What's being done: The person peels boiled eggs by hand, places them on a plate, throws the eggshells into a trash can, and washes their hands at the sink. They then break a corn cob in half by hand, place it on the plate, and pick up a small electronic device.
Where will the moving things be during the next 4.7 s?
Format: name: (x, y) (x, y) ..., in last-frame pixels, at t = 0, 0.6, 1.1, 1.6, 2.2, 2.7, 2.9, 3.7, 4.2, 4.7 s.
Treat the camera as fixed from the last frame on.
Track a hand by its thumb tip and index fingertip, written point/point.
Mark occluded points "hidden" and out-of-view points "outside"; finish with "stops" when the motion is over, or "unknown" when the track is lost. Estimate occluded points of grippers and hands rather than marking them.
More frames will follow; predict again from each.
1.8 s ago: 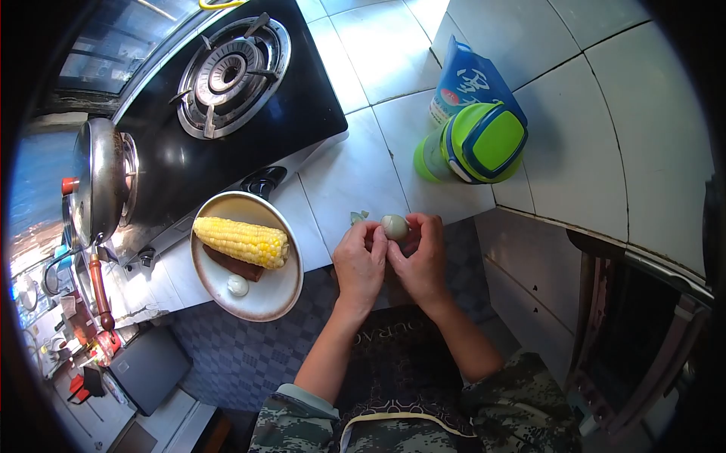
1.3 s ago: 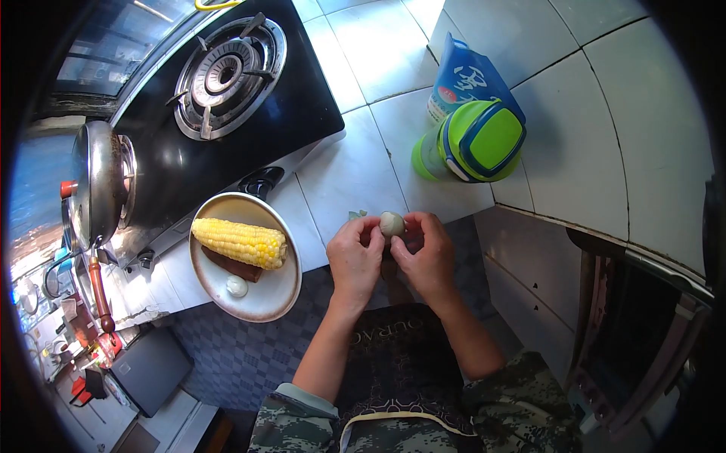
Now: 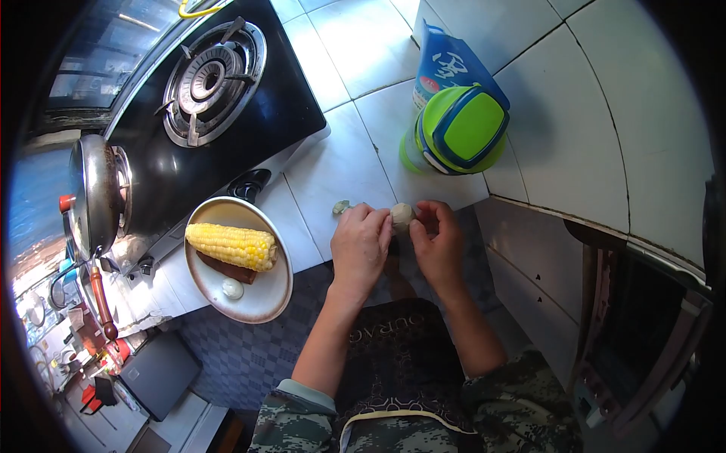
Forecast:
left hand: (389, 219)/(386, 215) (380, 219)/(378, 216) (366, 213)/(364, 210) (386, 221)/(378, 210) (379, 217)/(375, 214) (375, 216)/(370, 208) (390, 222)/(384, 214) (378, 223)/(377, 220) (387, 218)/(384, 209) (388, 215)/(387, 211)
right hand: (410, 223)/(421, 208) (401, 227)/(412, 204) (391, 232)/(395, 191) (387, 228)/(404, 190) (385, 228)/(400, 195) (393, 232)/(408, 200) (400, 229)/(410, 204) (398, 232)/(407, 205) (403, 231)/(407, 206) (396, 230)/(406, 204)

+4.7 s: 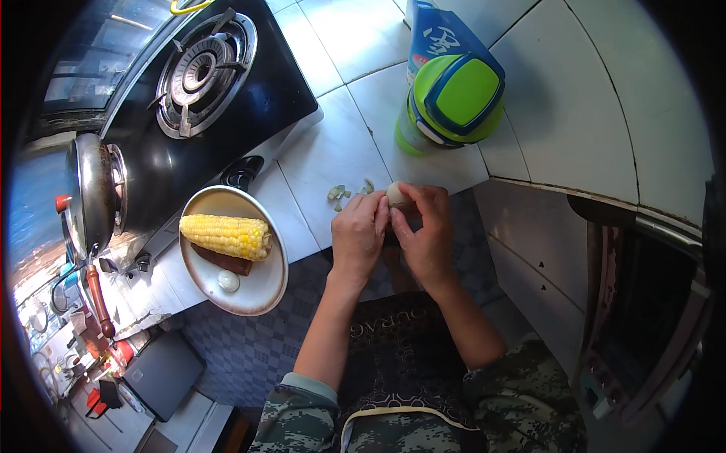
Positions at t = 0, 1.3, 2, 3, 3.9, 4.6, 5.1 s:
beige boiled egg: (398, 195) (389, 202) (370, 207) (379, 197) (381, 201) (381, 191) (381, 190)
left hand: (384, 199)/(383, 194) (371, 203)/(371, 185) (350, 209)/(356, 193) (351, 206)/(359, 200) (357, 205)/(357, 191) (336, 209)/(336, 198) (309, 209)/(307, 196)
right hand: (394, 214)/(403, 186) (380, 223)/(401, 181) (363, 231)/(372, 187) (386, 199)/(364, 182) (376, 218)/(372, 180) (399, 197)/(367, 173) (392, 192)/(371, 168)

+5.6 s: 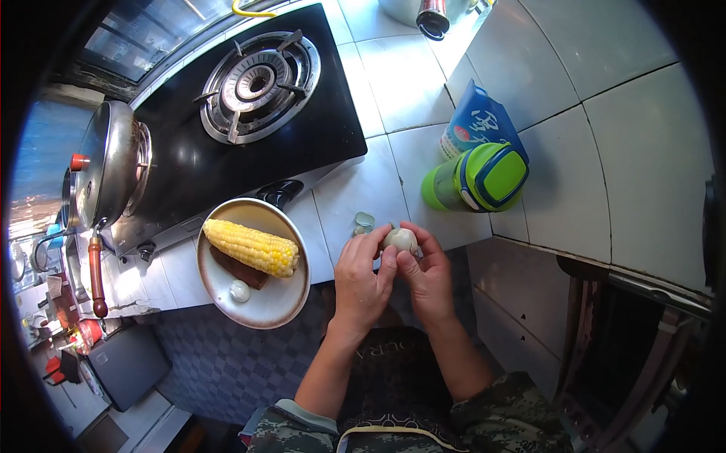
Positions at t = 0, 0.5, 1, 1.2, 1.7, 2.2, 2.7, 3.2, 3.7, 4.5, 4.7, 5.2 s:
beige boiled egg: (400, 241) (401, 245) (400, 246) (405, 239) (408, 242) (377, 261) (353, 267) (356, 262) (336, 290) (285, 310) (313, 298) (184, 292)
left hand: (394, 248)/(388, 229) (387, 251)/(387, 231) (383, 252)/(384, 229) (381, 248)/(379, 236) (397, 254)/(391, 236) (396, 265)/(386, 258) (373, 269)/(368, 263) (375, 262)/(374, 242) (387, 286)/(389, 260) (333, 273)/(345, 263) (355, 260)/(365, 252) (371, 295)/(368, 264)
right hand: (400, 251)/(403, 226) (397, 251)/(404, 224) (401, 248)/(403, 224) (407, 245)/(408, 218) (402, 250)/(414, 230) (404, 262)/(423, 222) (396, 258)/(402, 222) (398, 267)/(407, 226) (387, 290)/(416, 250) (384, 307)/(385, 266) (393, 294)/(390, 261) (267, 313)/(254, 285)

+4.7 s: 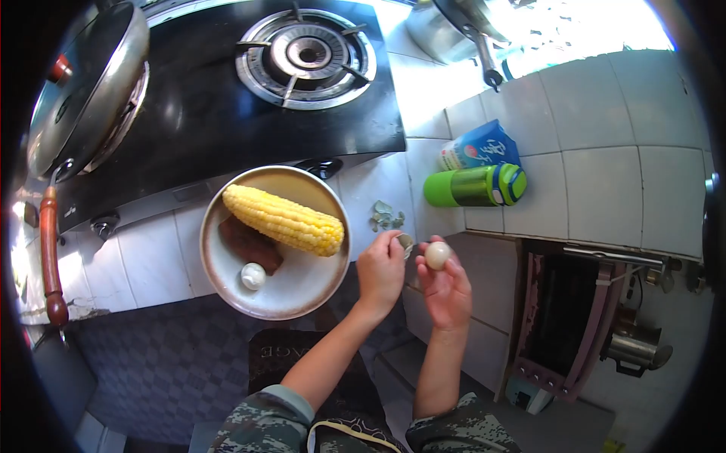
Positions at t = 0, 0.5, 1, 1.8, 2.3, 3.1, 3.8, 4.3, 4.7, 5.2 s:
beige boiled egg: (438, 255) (275, 264) (275, 264) (286, 255) (264, 261) (236, 268) stops
greenish eggshell pieces: (385, 215) (385, 215) (385, 215) (385, 215) (385, 215) (385, 215) (378, 248) (373, 272) (313, 313) (132, 435)
left hand: (396, 238)/(399, 233) (401, 272)/(399, 244) (409, 260)/(415, 243) (387, 288)/(389, 280) (386, 300)/(385, 290) (401, 249)/(402, 240) (372, 246)/(389, 248) (361, 259)/(374, 264) (314, 296)/(317, 308) (123, 418)/(126, 426)
right hand: (447, 261)/(432, 238) (315, 295)/(313, 261) (416, 280)/(421, 268) (301, 286)/(286, 261) (297, 272)/(296, 264) (370, 256)/(376, 244) (381, 224)/(378, 216) (363, 312)/(376, 308) (383, 292)/(377, 314) (147, 395)/(159, 413)

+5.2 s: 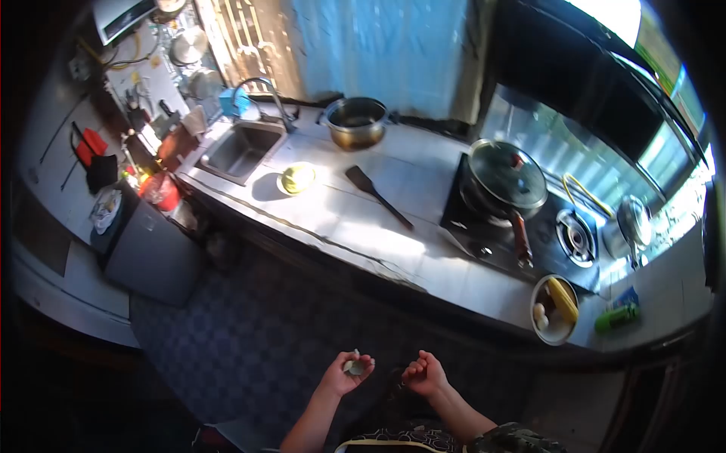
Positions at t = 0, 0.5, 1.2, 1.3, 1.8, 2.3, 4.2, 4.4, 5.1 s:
greenish eggshell pieces: (354, 367) (207, 258) (155, 186) hidden hidden hidden hidden hidden hidden
faucet lever handle: (295, 114) (295, 114) (295, 114) (295, 114) (295, 114) (299, 113) (282, 106) (282, 106) hidden
left hand: (351, 352)/(353, 358) (204, 249)/(202, 248) (145, 182)/(152, 178) (146, 182)/(153, 179) (173, 185)/(171, 183) (243, 137)/(248, 137) (202, 161)/(204, 161) (192, 182)/(192, 187) (298, 398)/(305, 390)
right hand: (422, 352)/(428, 365) (269, 232)/(272, 238) (222, 191)/(214, 195) (220, 186)/(213, 191) (289, 109)/(286, 112) (301, 106)/(301, 109) (209, 165)/(214, 160) (193, 185)/(197, 182) (280, 411)/(285, 415)

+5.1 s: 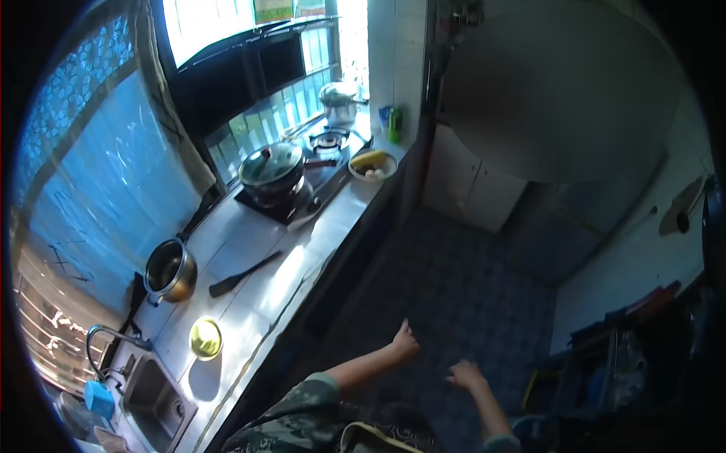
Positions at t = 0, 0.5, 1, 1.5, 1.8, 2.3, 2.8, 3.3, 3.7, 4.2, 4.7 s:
yellow corn cob: (369, 160) (369, 160) (369, 160) (365, 161) (372, 154) (384, 157) (396, 153) (386, 116) (374, 162) (380, 158) (384, 150)
tapered half of corn cob: hidden hidden hidden hidden hidden hidden hidden (369, 120) (360, 158) (365, 151) (367, 145)
left hand: (427, 344)/(418, 340) (418, 233)/(409, 235) (397, 193)/(394, 190) (369, 157)/(359, 151) (378, 153)/(367, 150) (390, 158)/(380, 157) (400, 154)/(390, 149) (380, 120)/(373, 118) (365, 159)/(352, 154) (365, 150)/(358, 146) (404, 165)/(402, 167)
right hand: (446, 365)/(449, 362) (454, 262)/(453, 264) (428, 185)/(429, 178) (376, 166)/(368, 158) (380, 154)/(373, 146) (392, 154)/(384, 148) (402, 150)/(394, 144) (391, 118)/(380, 115) (376, 164)/(376, 157) (379, 153)/(379, 147) (411, 163)/(416, 162)

